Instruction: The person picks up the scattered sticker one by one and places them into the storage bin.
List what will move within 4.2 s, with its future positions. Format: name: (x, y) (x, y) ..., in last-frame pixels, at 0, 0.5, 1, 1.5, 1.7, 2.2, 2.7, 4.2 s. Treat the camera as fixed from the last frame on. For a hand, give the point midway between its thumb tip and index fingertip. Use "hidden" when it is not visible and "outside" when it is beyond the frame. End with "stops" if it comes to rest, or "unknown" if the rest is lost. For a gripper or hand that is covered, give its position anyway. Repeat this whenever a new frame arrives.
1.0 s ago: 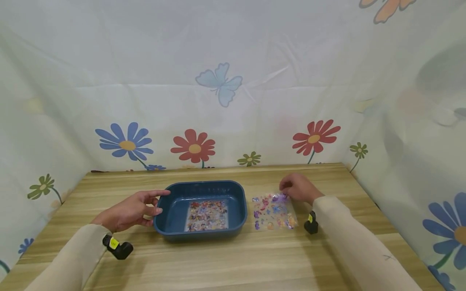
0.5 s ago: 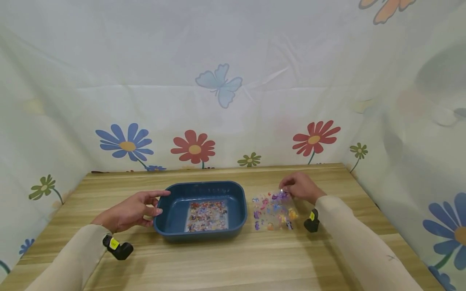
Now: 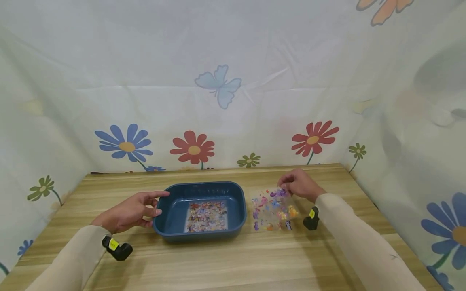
clear sticker sheet filled with colorful ponies: (274, 205) (273, 202) (265, 201) (254, 202) (248, 202) (236, 203) (225, 203) (208, 211)
right hand: (275, 185) (273, 183) (266, 183) (257, 182) (253, 182) (243, 182) (234, 182) (218, 190)

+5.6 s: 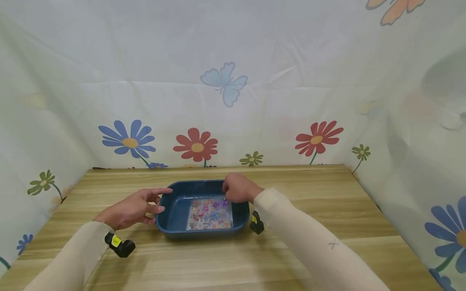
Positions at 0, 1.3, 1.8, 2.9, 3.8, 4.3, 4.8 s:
right hand: (223, 193) (235, 182) (248, 183) (274, 188) (276, 196) (275, 195) (276, 189)

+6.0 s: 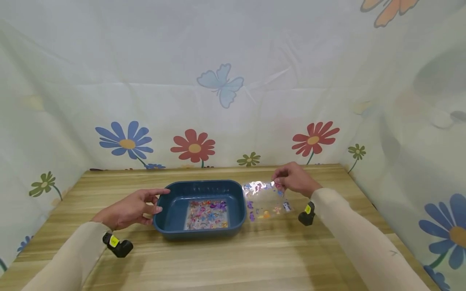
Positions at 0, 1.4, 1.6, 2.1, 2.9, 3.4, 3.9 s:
clear sticker sheet with cartoon border: (267, 200) (235, 202) (229, 203) (216, 206) (209, 211) stops
right hand: (269, 181) (242, 180) (237, 182) (225, 185) (219, 191) stops

